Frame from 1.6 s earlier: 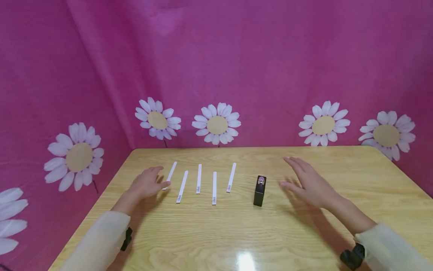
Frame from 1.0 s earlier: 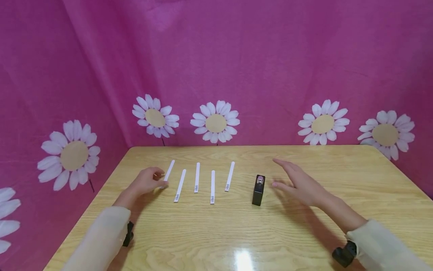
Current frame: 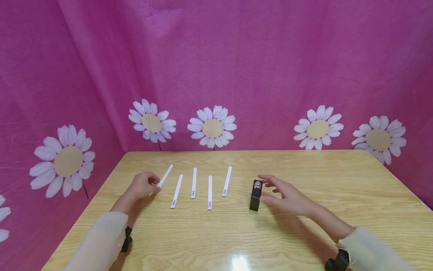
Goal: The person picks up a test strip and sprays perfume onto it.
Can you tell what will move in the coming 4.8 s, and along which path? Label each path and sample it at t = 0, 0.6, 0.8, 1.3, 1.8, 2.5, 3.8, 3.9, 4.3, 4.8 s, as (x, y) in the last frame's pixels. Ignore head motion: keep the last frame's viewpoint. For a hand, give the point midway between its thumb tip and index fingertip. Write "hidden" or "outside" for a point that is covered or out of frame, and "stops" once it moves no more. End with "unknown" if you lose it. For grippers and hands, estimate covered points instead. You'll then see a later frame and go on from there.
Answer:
white paper test strip: (165, 176) (165, 177) (165, 176) (166, 175) (168, 174) (169, 170) (199, 171) (200, 171) (205, 172) (205, 173)
black perfume bottle: (256, 195) (256, 195) (255, 194) (254, 194) (257, 198) (264, 186) (249, 176) stops
left hand: (165, 184) (162, 182) (162, 182) (164, 182) (164, 180) (171, 177) (197, 179) (198, 179) (201, 181) (202, 182)
right hand: (260, 184) (256, 187) (255, 187) (251, 188) (253, 191) (260, 176) (244, 166) stops

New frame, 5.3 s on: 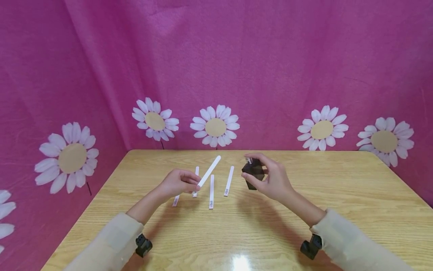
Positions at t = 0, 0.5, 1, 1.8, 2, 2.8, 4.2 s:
white paper test strip: (208, 174) (204, 174) (195, 173) (173, 177) (170, 179) (165, 181) (165, 181)
white paper test strip: (176, 200) (176, 200) (176, 200) (176, 200) (176, 200) (176, 200) (181, 192)
black perfume bottle: (253, 174) (255, 174) (265, 177) (275, 179) (278, 181) (286, 182) (287, 183)
left hand: (204, 182) (200, 183) (193, 181) (173, 185) (170, 186) (169, 184) (182, 197)
right hand: (246, 164) (249, 165) (259, 168) (269, 171) (271, 171) (279, 174) (281, 175)

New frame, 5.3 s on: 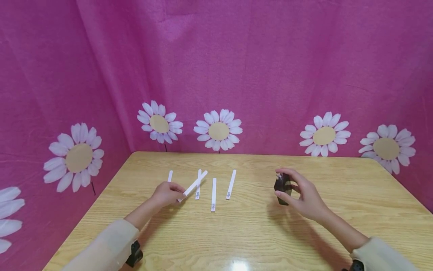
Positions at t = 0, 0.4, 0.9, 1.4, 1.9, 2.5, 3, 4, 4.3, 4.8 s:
white paper test strip: (193, 186) (199, 185) (204, 183) (208, 186) (211, 186) (212, 185) (211, 184) (192, 181) (185, 181) (181, 189)
black perfume bottle: (283, 188) (278, 189) (269, 186) (260, 183) (252, 182) (251, 183) (252, 183) (261, 184) (265, 183) (267, 185)
left hand: (189, 194) (196, 194) (201, 193) (205, 195) (207, 195) (208, 195) (207, 195) (193, 192) (186, 192) (183, 197)
right hand: (276, 180) (271, 180) (262, 178) (254, 175) (246, 175) (246, 175) (246, 175) (254, 176) (258, 176) (260, 177)

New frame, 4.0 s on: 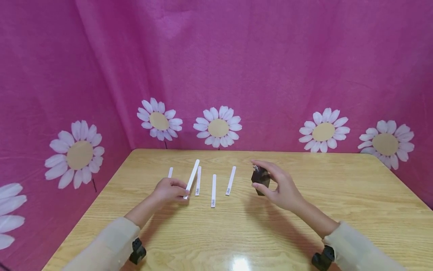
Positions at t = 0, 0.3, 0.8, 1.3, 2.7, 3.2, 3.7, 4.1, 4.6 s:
white paper test strip: (192, 178) (185, 178) (181, 186) (180, 188) (177, 203) stops
black perfume bottle: (260, 180) (264, 180) (266, 181) (268, 182) (268, 186) (270, 187) (270, 188) (269, 188) (265, 188)
left hand: (193, 189) (187, 189) (183, 193) (181, 197) (202, 185) (201, 187) (199, 184) (199, 185) (204, 185)
right hand: (254, 172) (257, 172) (259, 173) (262, 174) (261, 178) (262, 179) (262, 181) (261, 181) (258, 182)

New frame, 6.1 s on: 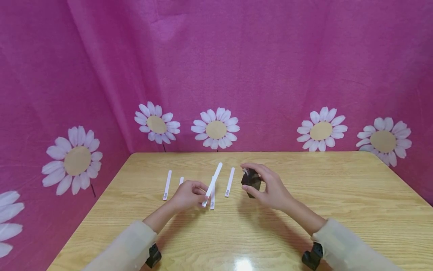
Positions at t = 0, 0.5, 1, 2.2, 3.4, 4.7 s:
white paper test strip: (212, 184) (212, 183) (212, 184) (199, 179) stops
black perfume bottle: (251, 182) (249, 181) (249, 179) (253, 181) (258, 182) (265, 183)
left hand: (212, 193) (211, 193) (211, 194) (202, 187) (199, 186) (216, 196)
right hand: (244, 175) (242, 174) (242, 172) (247, 173) (251, 173) (258, 175)

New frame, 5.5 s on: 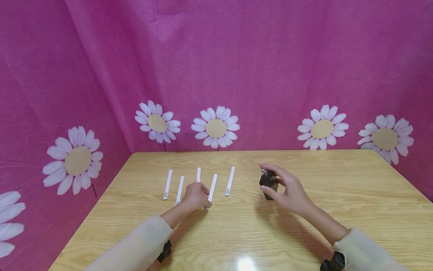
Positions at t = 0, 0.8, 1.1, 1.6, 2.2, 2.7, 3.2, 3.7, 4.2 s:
white paper test strip: (212, 189) (219, 185) (220, 181) (223, 180) (226, 184) (226, 186) (220, 186) (214, 189) (214, 194)
black perfume bottle: (269, 184) (265, 185) (263, 184) (258, 181) (254, 180) (253, 181) (258, 178) (263, 179) (267, 180)
left hand: (213, 198) (217, 195) (219, 192) (223, 189) (225, 193) (225, 196) (220, 196) (216, 197) (214, 199)
right hand: (261, 175) (258, 176) (256, 176) (251, 173) (246, 173) (246, 173) (251, 170) (256, 172) (259, 172)

